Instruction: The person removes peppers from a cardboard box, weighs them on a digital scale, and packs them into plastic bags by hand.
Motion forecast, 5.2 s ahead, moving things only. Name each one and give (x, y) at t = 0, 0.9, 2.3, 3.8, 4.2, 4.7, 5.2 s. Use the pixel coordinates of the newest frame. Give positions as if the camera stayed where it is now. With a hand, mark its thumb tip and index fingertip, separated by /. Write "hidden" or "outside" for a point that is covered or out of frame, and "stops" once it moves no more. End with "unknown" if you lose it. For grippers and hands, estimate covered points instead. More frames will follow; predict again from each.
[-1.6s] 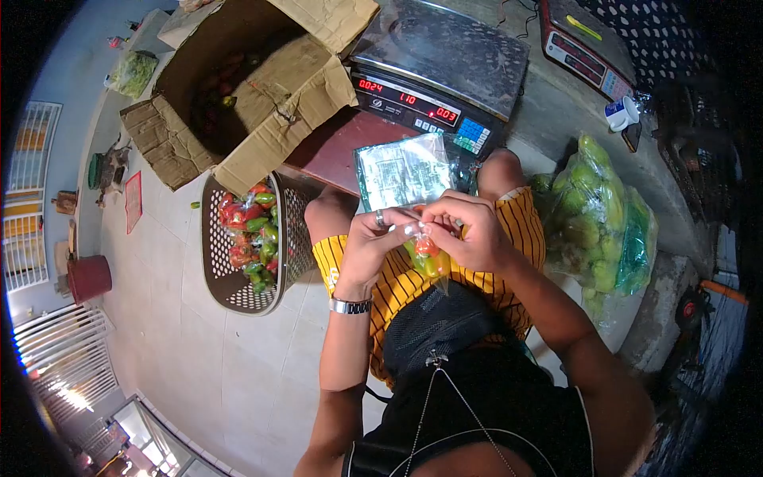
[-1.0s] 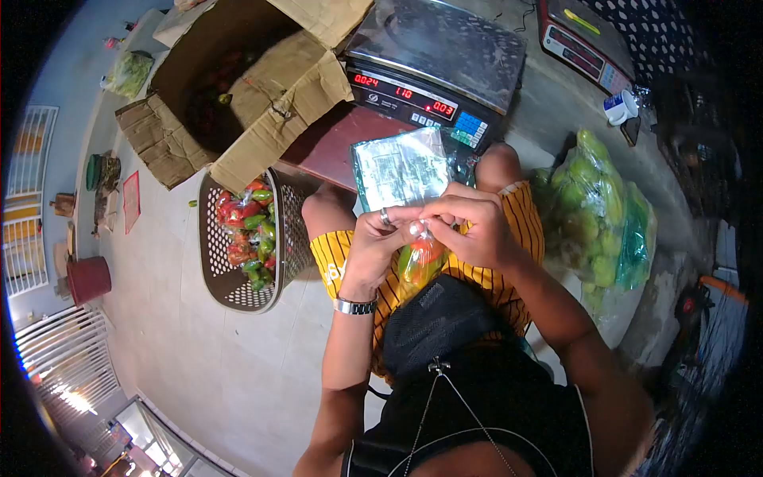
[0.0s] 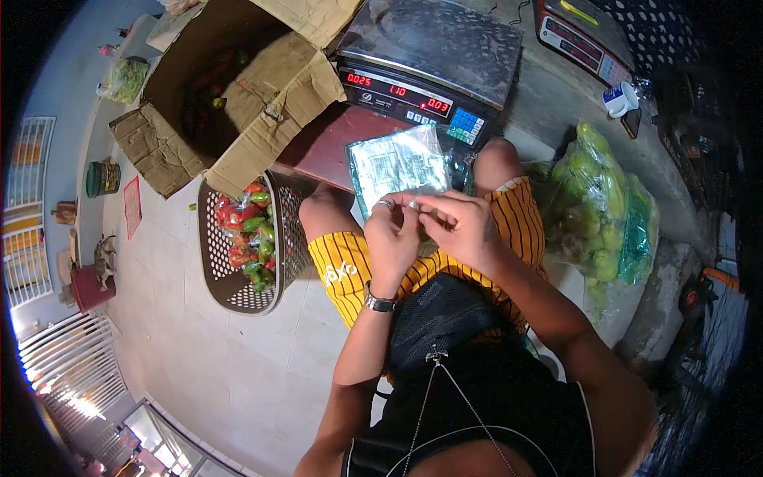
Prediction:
small knotted bag of peppers: (421, 230) (432, 175) (431, 178) (413, 183) (397, 182) (243, 219) hidden
pack of plastic bags: (398, 166) (398, 166) (398, 166) (398, 166) (398, 166) (399, 178) (385, 178)
left hand: (411, 203)/(410, 202) (420, 199)/(419, 193) (419, 205)/(423, 199) (417, 204)/(419, 203) (402, 214)/(404, 201) (235, 242)/(240, 238) (332, 209)/(330, 207)
right hand: (428, 215)/(421, 195) (431, 201)/(434, 188) (425, 198)/(430, 202) (430, 200)/(427, 192) (404, 209)/(403, 205) (457, 154)/(461, 150) (416, 175)/(408, 167)

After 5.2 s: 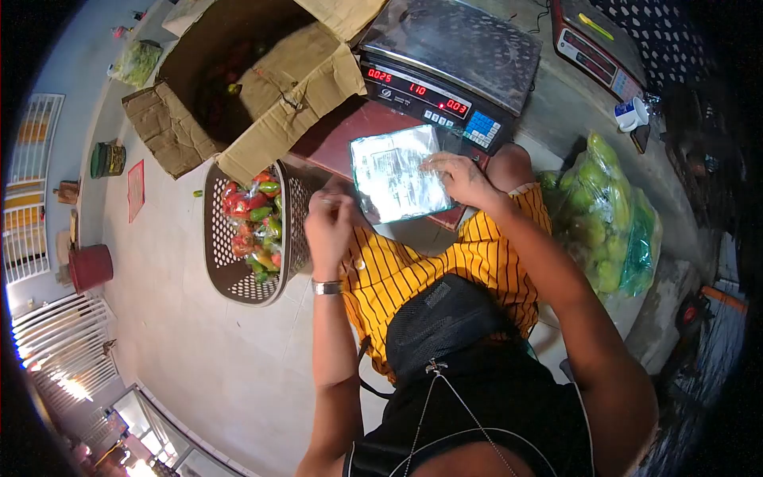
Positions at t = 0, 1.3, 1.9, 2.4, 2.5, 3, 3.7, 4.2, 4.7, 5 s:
pack of plastic bags: (399, 174) (405, 162) (409, 164) (399, 157) stops
clear plastic bag: hidden (461, 157) (533, 144) (509, 146) (491, 154) (459, 175) (443, 171) (439, 171) (436, 170) (432, 196)
left hand: (346, 202)/(343, 199) (426, 194)/(428, 173) (429, 196)/(426, 174) (513, 154)/(496, 112) (463, 134)/(467, 132) (453, 146)/(441, 131) (424, 154)/(420, 156) (417, 164)/(409, 158) (416, 169)/(401, 170) (435, 183)/(414, 195)
right hand: (431, 174)/(423, 165) (469, 158)/(472, 142) (609, 136)/(607, 130) (506, 122)/(540, 133) (508, 129)/(538, 137) (455, 139)/(460, 128) (455, 131)/(464, 122) (456, 134)/(462, 126) (442, 112)/(459, 92) (423, 171)/(429, 174)

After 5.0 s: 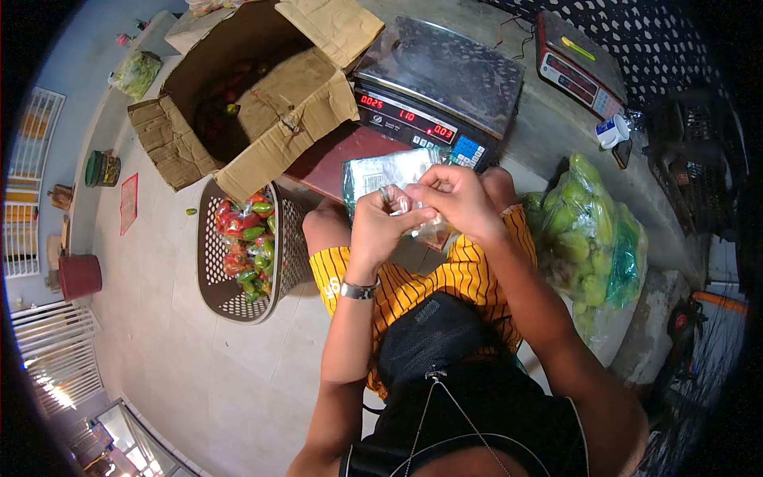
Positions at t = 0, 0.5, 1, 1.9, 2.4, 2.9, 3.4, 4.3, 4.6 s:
clear plastic bag: (420, 215) (416, 214) (409, 219) (409, 218) (411, 222) (402, 207) (404, 203) (369, 174) (375, 187)
left hand: (423, 203)/(403, 214) (406, 200)/(387, 215) (380, 193)/(379, 198) (389, 212)/(380, 217) (389, 214)/(379, 212) (378, 215)/(383, 185) (389, 227)/(392, 189) (353, 189)/(347, 168) (363, 196)/(359, 191)
right hand: (411, 191)/(417, 194) (423, 194)/(439, 201) (421, 220)/(422, 203) (431, 197)/(426, 182) (424, 197)/(426, 194) (422, 214)/(422, 203) (426, 211)/(410, 168) (228, 98)/(236, 78) (230, 92)/(242, 88)

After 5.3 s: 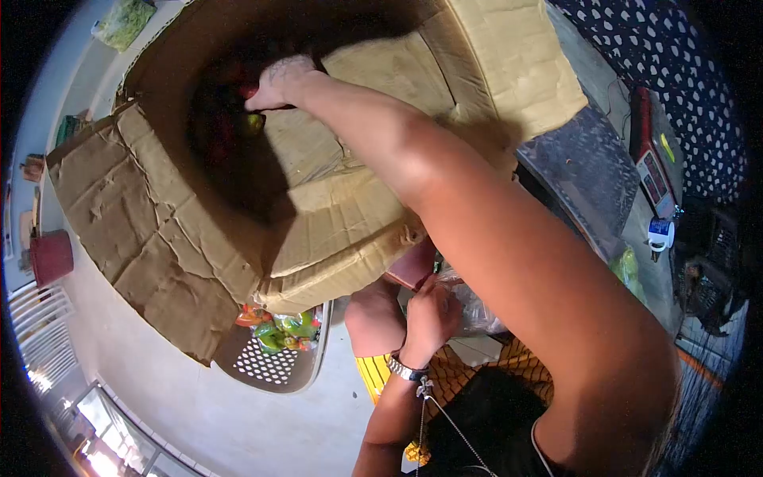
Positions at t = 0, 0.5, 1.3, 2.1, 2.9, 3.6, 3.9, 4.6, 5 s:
clear plastic bag: (475, 305) (501, 296) (503, 297) (501, 297) (503, 296) (504, 296) (504, 300) stops
orange pepper: hidden (300, 125) (595, 166) (580, 169) stops
large red pepper: hidden (302, 99) (600, 157) (595, 159) (605, 166) stops
olive green pepper: hidden hidden hidden hidden hidden (575, 209) (591, 211) stops
left hand: (451, 300)/(446, 299) (465, 306)/(474, 291) (471, 309)/(476, 296) (472, 308)/(476, 294) (464, 305)/(464, 292) (474, 316)/(479, 305) (478, 319)/(485, 308) (483, 320)/(488, 310) (484, 322)/(488, 312)
right hand: (250, 109)/(273, 85) (307, 168)/(303, 89) (582, 173)/(613, 141) (607, 156)/(626, 137) (259, 142)/(244, 130) (594, 225)/(582, 194) (590, 231)/(613, 215) (636, 236)/(653, 230) (614, 201)/(620, 203)

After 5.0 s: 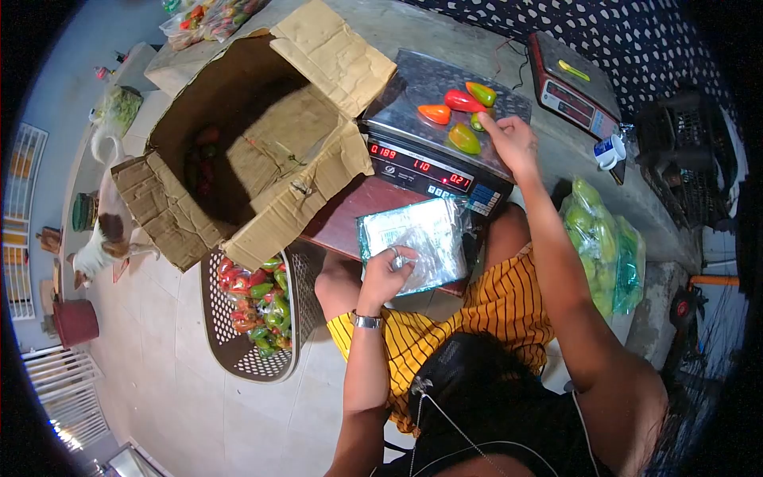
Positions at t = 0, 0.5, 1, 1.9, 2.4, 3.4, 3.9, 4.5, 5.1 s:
clear plastic bag: (427, 244) (423, 248) (411, 249) (414, 246) (416, 245) (427, 245) (426, 246) (399, 233) (414, 229)
orange pepper: (434, 113) (433, 111) (342, 122) (226, 152) stops
small green pepper: (478, 120) (479, 120) (480, 120) (480, 120) (480, 120) (480, 120) (480, 120) (494, 148) hidden
olive green pepper: (464, 140) (464, 140) (464, 140) (464, 140) (464, 140) (464, 140) (468, 130) (456, 175) (440, 226)
slim red pepper: hidden hidden hidden hidden (459, 129) (491, 148) hidden hidden (458, 257)
left hand: (411, 266)/(412, 257) (408, 268)/(410, 259) (398, 267)/(400, 255) (390, 259)/(386, 241) (402, 265)/(402, 254) (411, 267)/(410, 256) (409, 265)/(411, 257) (387, 247)/(373, 226) (418, 247)/(405, 221)
right hand: (481, 122)/(502, 125) (436, 118)/(442, 97) (236, 154)/(246, 143) (226, 200)/(225, 189) (460, 129)/(450, 115) (492, 158)/(510, 130) (454, 132)/(495, 108) (483, 151)/(500, 129) (445, 203)/(426, 222)

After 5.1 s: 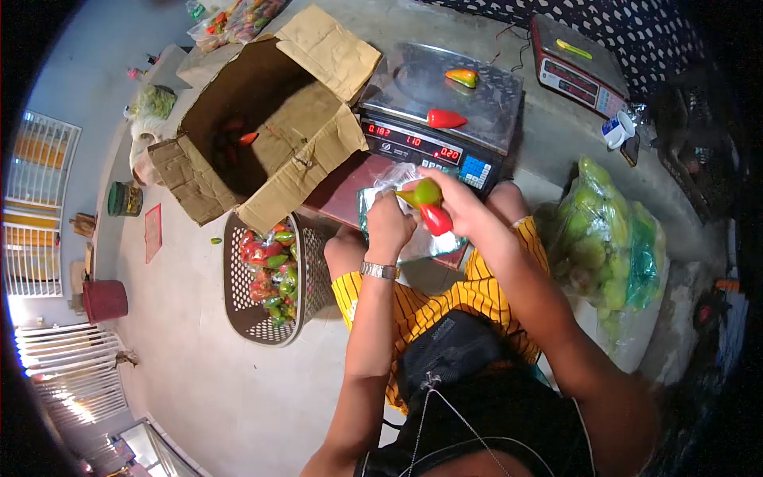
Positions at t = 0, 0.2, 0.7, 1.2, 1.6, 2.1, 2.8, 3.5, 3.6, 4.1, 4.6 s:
clear plastic bag: (403, 197) (407, 204) (420, 203) (411, 201) (410, 197) (394, 218) (390, 196) (426, 274) (423, 274) (389, 276) (410, 255)
large red pepper: (446, 119) (446, 119) (437, 117) (422, 104) (405, 186) (405, 193) (405, 208) (425, 283) (425, 279) (392, 292) hidden
olive green pepper: (424, 192) (406, 196) (422, 205) (417, 203) hidden hidden hidden hidden hidden hidden hidden
slim red pepper: (436, 218) (428, 213) (413, 198) (399, 186) hidden hidden hidden hidden hidden hidden hidden
left hand: (406, 214)/(394, 190) (408, 219)/(393, 192) (405, 217)/(398, 190) (409, 211)/(395, 177) (411, 200)/(392, 175) (390, 204)/(372, 205) (397, 185)/(347, 120) (423, 259)/(429, 264) (411, 251)/(419, 267) (396, 272)/(400, 279) (407, 244)/(394, 253)
right hand: (421, 167)/(408, 187) (416, 175)/(411, 198) (433, 128)/(435, 100) (415, 111)/(419, 102) (415, 207)/(423, 187) (382, 225)/(351, 165) (387, 172)/(373, 153) (430, 179)/(428, 197) (463, 143)/(458, 168) (435, 251)/(436, 245) (438, 179)/(445, 206)

